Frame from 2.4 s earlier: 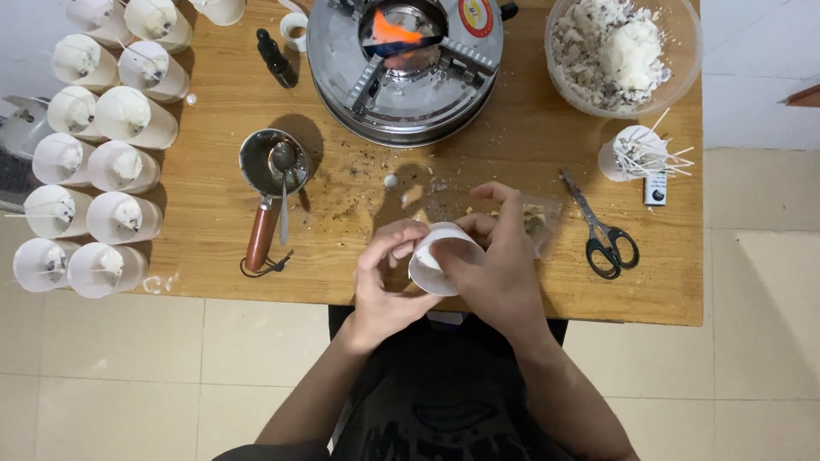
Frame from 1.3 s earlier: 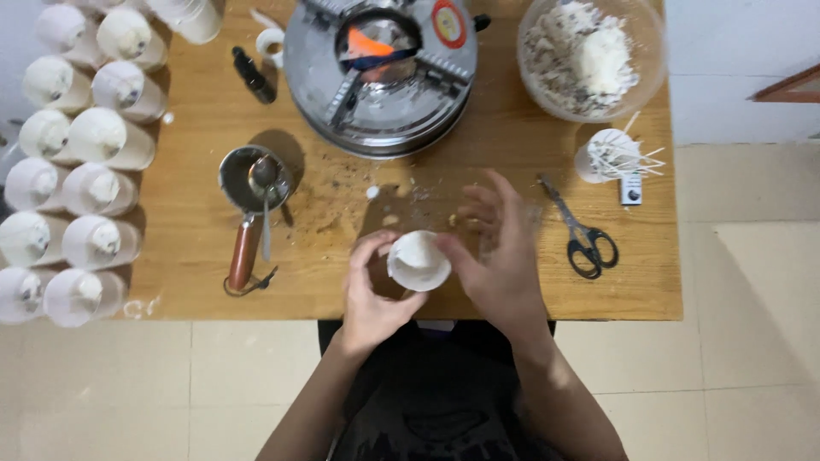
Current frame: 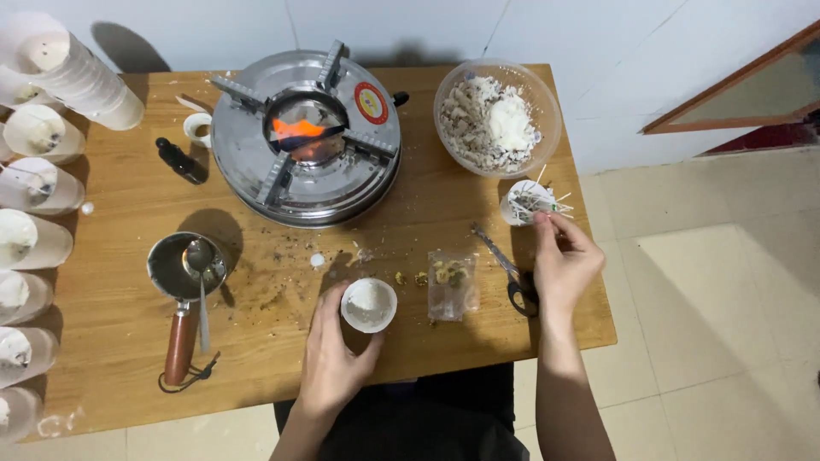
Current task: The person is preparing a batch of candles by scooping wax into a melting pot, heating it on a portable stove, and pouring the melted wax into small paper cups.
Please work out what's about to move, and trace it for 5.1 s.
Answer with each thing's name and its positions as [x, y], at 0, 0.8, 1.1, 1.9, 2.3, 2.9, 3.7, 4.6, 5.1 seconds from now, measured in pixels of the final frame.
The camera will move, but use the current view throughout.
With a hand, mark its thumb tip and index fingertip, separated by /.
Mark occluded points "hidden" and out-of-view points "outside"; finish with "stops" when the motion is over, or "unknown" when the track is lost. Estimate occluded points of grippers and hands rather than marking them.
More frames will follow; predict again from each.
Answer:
white candle wick: [539, 210] [451, 286] [366, 303] [365, 303] hidden hidden [370, 301] stops
right hand: [540, 212]/[545, 209] [469, 281]/[469, 277] [376, 299]/[370, 293] [372, 307]/[369, 298] [370, 306]/[367, 300] [375, 307]/[372, 296] [374, 309]/[366, 291] [370, 306]/[370, 299] [369, 303]/[363, 292]

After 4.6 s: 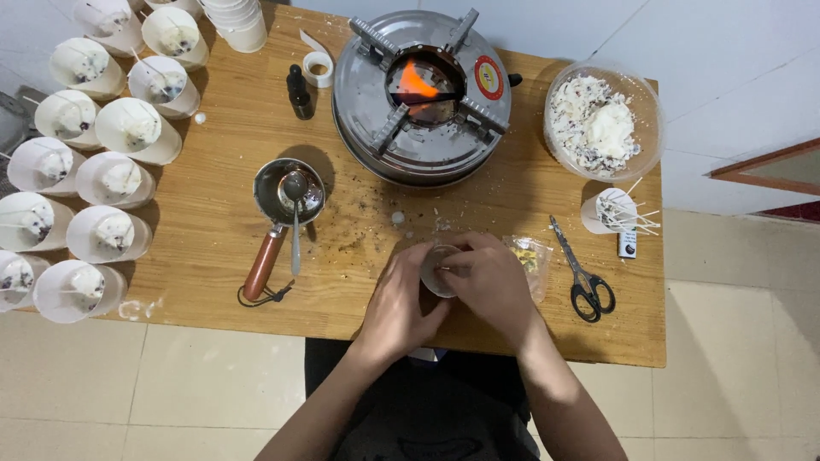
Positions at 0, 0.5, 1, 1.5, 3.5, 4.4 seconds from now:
small white paper cup: [442, 270] [441, 271] [441, 270] [440, 270] [475, 299] [475, 299]
white candle wick: [443, 268] [441, 267] [443, 268] [442, 269] [474, 295] [474, 295]
left hand: [444, 305]/[433, 246] [446, 303]/[432, 247] [444, 304]/[433, 245] [444, 303]/[433, 245] [344, 297]/[318, 251] [481, 405]/[498, 325]
right hand: [439, 274]/[440, 267] [440, 271]/[435, 259] [443, 272]/[438, 263] [439, 274]/[438, 266] [449, 455]/[425, 410] outside/[491, 362]

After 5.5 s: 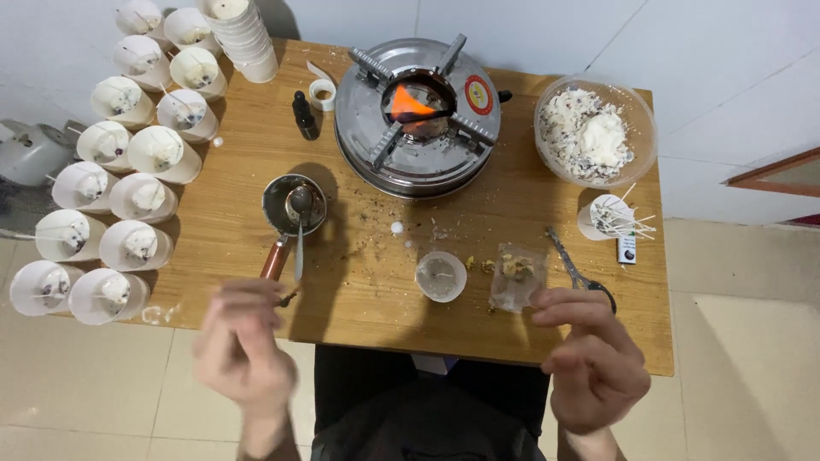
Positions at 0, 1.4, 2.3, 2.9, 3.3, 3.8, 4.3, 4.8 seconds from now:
steel melting pot with wooden handle: [295, 205] [352, 227] [402, 239] [408, 239] stops
metal spoon: [300, 225] [364, 258] [437, 247] [448, 249] [452, 241] [453, 249] stops
left hand: [249, 314]/[279, 324] [342, 300]/[351, 309] [383, 314]/[384, 304] stops
right hand: [566, 351]/[546, 363] [388, 340]/[396, 281] [473, 259]/[460, 251] [484, 271]/[471, 264] [496, 272]/[481, 268] [498, 272]/[482, 269] [492, 271]/[475, 273] [498, 271]/[481, 271]

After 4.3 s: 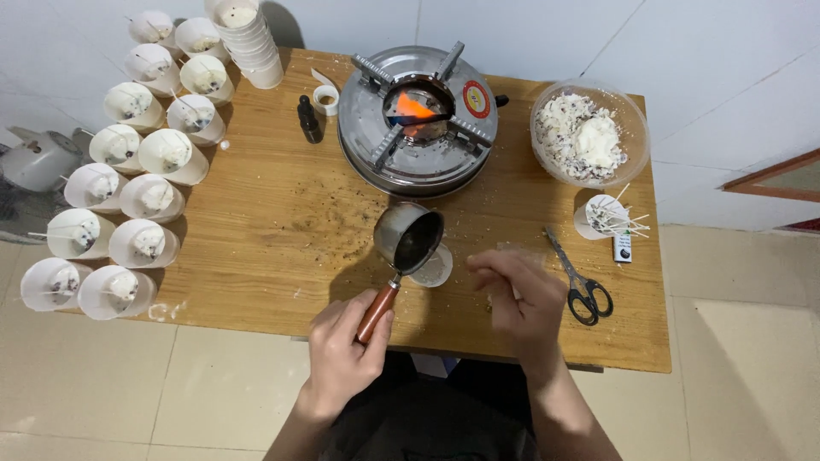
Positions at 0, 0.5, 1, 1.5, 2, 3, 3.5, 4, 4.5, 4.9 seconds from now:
steel melting pot with wooden handle: [410, 237] [410, 236] [410, 240] [424, 247] [444, 249] [454, 248] [440, 241] [332, 232] [317, 221] [319, 226]
metal spoon: [451, 248] [450, 246] [453, 249] [468, 256] [492, 256] [496, 254] [489, 248] [358, 235] [341, 225] [339, 245]
left hand: [386, 312]/[381, 297] [385, 309]/[377, 296] [384, 313]/[377, 302] [390, 317]/[387, 307] [404, 316]/[401, 301] [404, 307]/[403, 292] [401, 310]/[398, 290] [311, 300]/[330, 307] [319, 285]/[294, 262] [478, 348]/[489, 342]
right hand: [487, 264]/[470, 265] [492, 262]/[476, 263] [495, 268]/[480, 268] [513, 282]/[497, 280] [541, 284]/[528, 280] [547, 267]/[531, 263] [537, 268]/[523, 261] [515, 256]/[524, 221] [568, 292]/[570, 282] [564, 307]/[583, 268]

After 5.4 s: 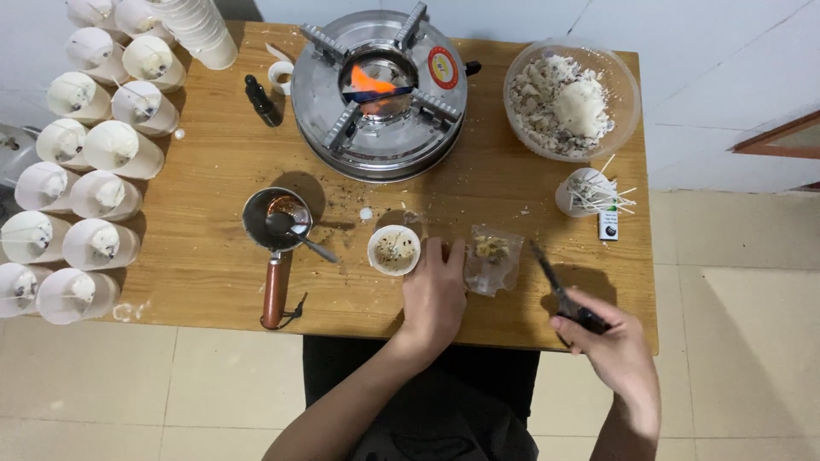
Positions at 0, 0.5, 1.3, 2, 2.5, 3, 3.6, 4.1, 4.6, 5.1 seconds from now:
black-handled scissors: [562, 298] [572, 298] [540, 281] [513, 281] [462, 318] [421, 325] stops
small yellow dried flower: [475, 267] [491, 283] [492, 301] [473, 307] [387, 274] [384, 268] stops
left hand: [434, 273]/[455, 239] [488, 285]/[496, 275] [484, 304]/[493, 296] [466, 308]/[466, 308] [386, 285]/[383, 276] [379, 274]/[381, 274] stops
right hand: [556, 326]/[562, 292] [547, 317]/[541, 303] [498, 306]/[516, 288] [483, 309]/[494, 288] [455, 342]/[450, 294] [422, 351]/[411, 319] stops

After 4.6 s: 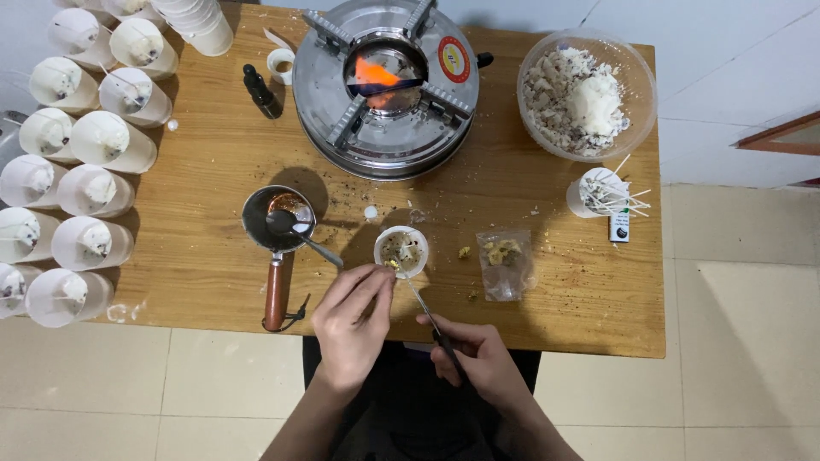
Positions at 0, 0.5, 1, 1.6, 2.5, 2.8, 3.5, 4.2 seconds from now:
black-handled scissors: [434, 327] [436, 330] [436, 331] [438, 332] [436, 330] [436, 331] [436, 331] [492, 338]
left hand: [388, 274]/[392, 271] [388, 274]/[391, 271] [388, 274]/[391, 271] [388, 275]/[392, 271] [388, 273]/[392, 271] [389, 273]/[392, 269] [389, 272]/[392, 270] [413, 283]/[416, 278]
right hand: [429, 350]/[416, 320] [432, 350]/[419, 323] [429, 352]/[418, 324] [429, 349]/[418, 323] [430, 351]/[418, 324] [429, 350]/[418, 322] [429, 350]/[419, 322] [480, 345]/[481, 317]

